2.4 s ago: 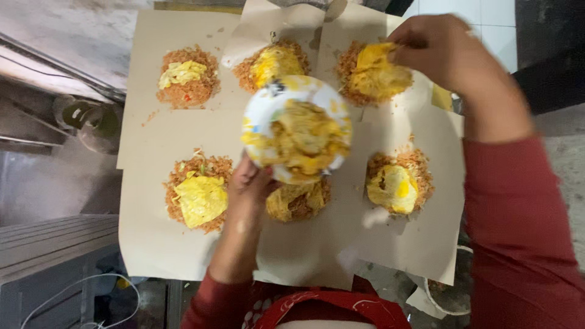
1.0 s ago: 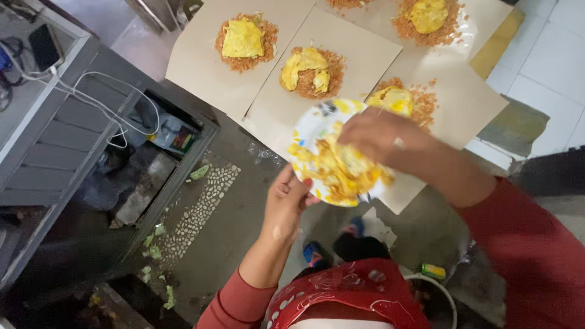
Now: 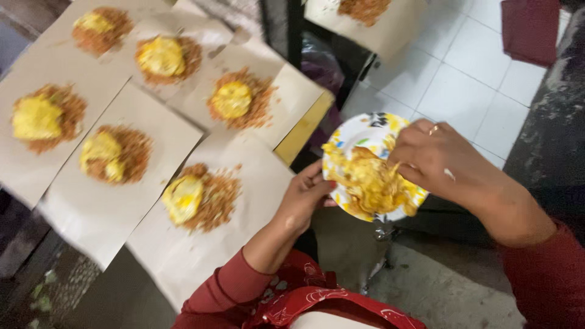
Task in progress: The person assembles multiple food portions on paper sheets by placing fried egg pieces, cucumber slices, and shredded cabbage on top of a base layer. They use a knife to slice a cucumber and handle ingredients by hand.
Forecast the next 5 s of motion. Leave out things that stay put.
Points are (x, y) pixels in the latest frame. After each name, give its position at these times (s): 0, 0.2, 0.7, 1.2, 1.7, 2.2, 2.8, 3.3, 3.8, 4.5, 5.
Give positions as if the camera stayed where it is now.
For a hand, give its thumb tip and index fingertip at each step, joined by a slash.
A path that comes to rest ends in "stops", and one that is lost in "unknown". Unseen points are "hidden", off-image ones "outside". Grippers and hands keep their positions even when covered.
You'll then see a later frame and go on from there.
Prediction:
floral plate: (375, 167) (364, 134) (331, 88) (334, 62) (330, 44) (334, 46) (339, 37) (330, 47) (308, 94) (184, 168) (106, 131)
fried egg piece: (370, 178) (370, 134) (368, 32) (350, 43) hidden hidden hidden hidden hidden (294, 25) (294, 25)
fried egg piece: hidden hidden (333, 129) (336, 110) (334, 96) (340, 93) (352, 33) (380, 21) stops
left hand: (335, 182)/(341, 159) (326, 154)/(328, 133) (313, 113)/(308, 98) (325, 88)/(314, 78) (325, 73)/(313, 66) (327, 70)/(314, 63) (331, 65)/(319, 58) (325, 77)/(317, 69) (303, 130)/(287, 121) (196, 203)/(185, 199) (126, 158)/(100, 162)
right hand: (399, 172)/(393, 163) (397, 128)/(394, 115) (377, 22)/(375, 19) (357, 24)/(355, 15) (343, 39)/(333, 34) (346, 36)/(341, 38) outside outside (320, 79)/(312, 77) (181, 173)/(182, 167) (216, 123)/(209, 122)

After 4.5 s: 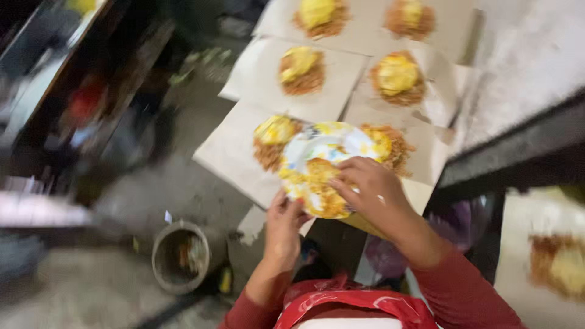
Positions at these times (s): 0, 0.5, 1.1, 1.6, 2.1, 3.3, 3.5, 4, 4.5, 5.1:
floral plate: (331, 169) (330, 66) (348, 61) (388, 98) (543, 188) (366, 171) (324, 172) (286, 76) (306, 17) outside
left hand: (299, 197)/(297, 179) (312, 106)/(296, 83) (338, 100)/(324, 80) (373, 136)/(361, 109) (505, 196)/(504, 178) (345, 210)/(336, 191) (306, 205)/(296, 187) (266, 103)/(259, 91) (278, 34)/(278, 26) outside
right hand: (328, 180)/(333, 173) (399, 167)/(394, 156) (446, 119)/(442, 103) (409, 106)/(405, 107) (572, 216)/(564, 205) (462, 175)/(484, 142) (416, 169)/(429, 140) (429, 89)/(434, 89) (398, 31)/(402, 42) (413, 14)/outside

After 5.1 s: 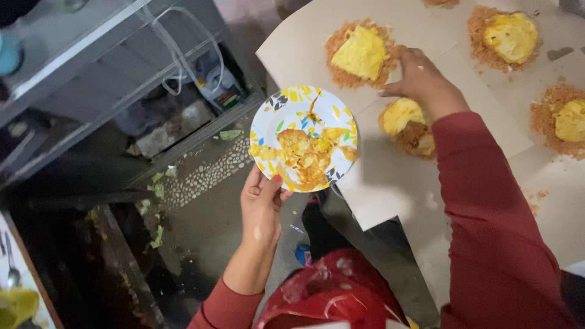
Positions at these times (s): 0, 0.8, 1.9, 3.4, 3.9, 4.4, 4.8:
floral plate: (303, 139) (365, 55) (399, 26) (69, 122) (66, 156) outside outside
blue bowl of fried rice: hidden hidden hidden (64, 118) (37, 127) outside outside
left hand: (277, 177)/(269, 155) (313, 114)/(304, 89) (331, 86)/(324, 64) (88, 142)/(65, 153) (40, 150)/outside outside outside
right hand: (384, 92)/(400, 49) (503, 4)/(497, 7) unknown

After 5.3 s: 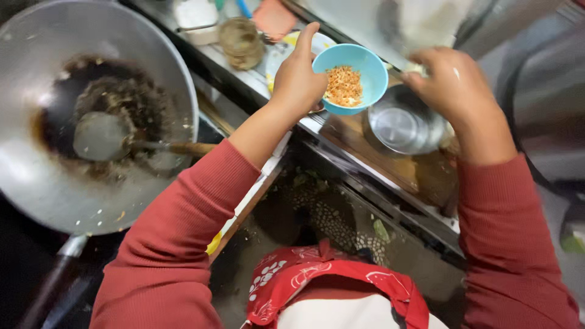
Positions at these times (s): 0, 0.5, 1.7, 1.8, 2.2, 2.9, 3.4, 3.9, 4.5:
blue bowl of fried rice: (348, 80) (327, 81) hidden hidden hidden hidden hidden hidden hidden
small steel pot: (406, 119) (425, 142) hidden hidden hidden hidden hidden hidden hidden
left hand: (315, 76)/(314, 22) (295, 86)/(283, 44) outside outside outside outside outside outside outside
right hand: (405, 76)/(412, 59) (467, 152)/(466, 130) outside outside outside outside outside outside outside

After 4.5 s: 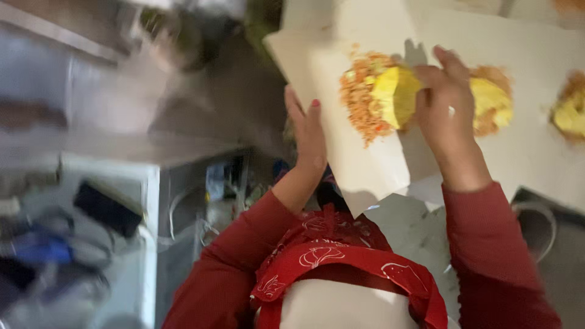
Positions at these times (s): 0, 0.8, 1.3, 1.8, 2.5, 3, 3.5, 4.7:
brown paper sheet with rice and egg: (370, 105) (222, 159) stops
clear plastic vegetable container: hidden hidden hidden (366, 111) (312, 197) (195, 313) outside outside
translucent plastic lid: hidden hidden hidden (356, 113) (296, 209) outside outside outside
left hand: (317, 101)/(289, 85) (215, 242)/(210, 227) (291, 179)/(268, 157) (316, 180)/(305, 156) (270, 223)/(270, 206) outside outside outside
right hand: (427, 87)/(418, 67) (252, 212)/(257, 216) (353, 127)/(346, 126) (388, 103)/(386, 99) (357, 220)/(353, 215) (246, 293)/(247, 266) outside outside

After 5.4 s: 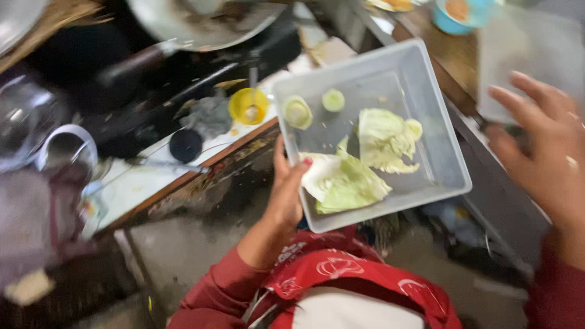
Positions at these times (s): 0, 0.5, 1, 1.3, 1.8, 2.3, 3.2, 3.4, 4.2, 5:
clear plastic vegetable container: (370, 135) (444, 162) (522, 272) (535, 283) outside outside outside outside outside outside
cucumber slice: (334, 101) (432, 109) outside outside hidden hidden hidden hidden hidden hidden
cucumber slice: (296, 112) (380, 105) (521, 195) (536, 206) outside outside outside stops
left hand: (309, 164)/(284, 136) (380, 173)/(346, 130) (488, 234)/(474, 187) (507, 246)/(494, 198) outside/(569, 290) outside outside outside outside outside
right hand: (497, 135)/(500, 95) (469, 141)/(470, 125) outside outside outside outside outside outside outside outside

